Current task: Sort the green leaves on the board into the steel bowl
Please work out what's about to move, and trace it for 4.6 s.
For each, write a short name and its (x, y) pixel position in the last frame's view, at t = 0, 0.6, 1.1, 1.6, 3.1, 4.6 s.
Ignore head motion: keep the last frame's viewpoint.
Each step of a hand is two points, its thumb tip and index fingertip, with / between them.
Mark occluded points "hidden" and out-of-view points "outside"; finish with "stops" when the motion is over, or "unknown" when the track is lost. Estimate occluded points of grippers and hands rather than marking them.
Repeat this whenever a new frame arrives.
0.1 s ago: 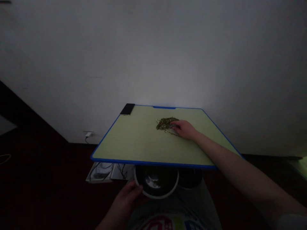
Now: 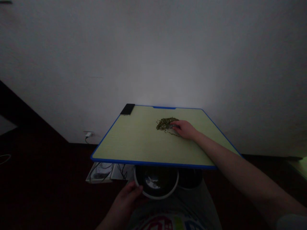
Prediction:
small clear plastic scraper: (171, 127) (171, 129) (171, 128) (171, 130) (170, 129) (174, 133)

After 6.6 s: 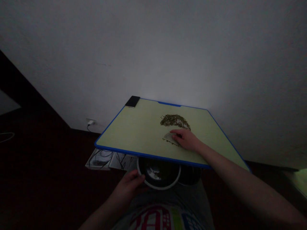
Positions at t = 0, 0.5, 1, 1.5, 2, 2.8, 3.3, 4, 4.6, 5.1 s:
small clear plastic scraper: (170, 137) (168, 141) (172, 141) (169, 145) (161, 136) (161, 146) (162, 150) (167, 155) (182, 136) (179, 138)
small batch of green bits: (170, 142) (168, 147) (165, 148) (165, 149) (164, 148) (164, 153) (164, 157) hidden hidden hidden
right hand: (173, 136)/(169, 133) (170, 139)/(169, 136) (176, 141)/(174, 138) (173, 144)/(173, 140) (164, 135)/(160, 132) (164, 144)/(158, 141) (164, 149)/(159, 145) (167, 154)/(161, 149) (185, 135)/(182, 131) (183, 139)/(181, 134)

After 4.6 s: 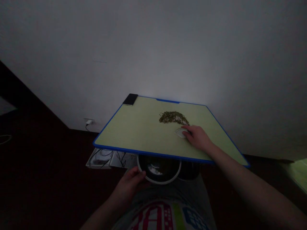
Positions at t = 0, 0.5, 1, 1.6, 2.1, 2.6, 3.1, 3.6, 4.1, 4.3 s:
small clear plastic scraper: (181, 132) (179, 134) (192, 136) (192, 136) (193, 136) (193, 137) (194, 135) (196, 127) (193, 125) (193, 125)
steel bowl with green bits: (159, 165) (160, 164) (151, 164) stops
shiny steel bowl: (189, 168) (189, 168) (189, 168) (189, 168) (189, 168) (189, 168) (190, 168) (193, 177) (190, 177) (189, 177)
left hand: (147, 171)/(149, 169) (145, 172)/(146, 169) (137, 172)/(136, 171) unknown
right hand: (184, 132)/(181, 128) (182, 135)/(180, 131) (197, 137)/(195, 134) (196, 137)/(194, 134) (197, 138)/(195, 134) (196, 138)/(194, 134) (197, 136)/(195, 132) (199, 127)/(196, 122) stops

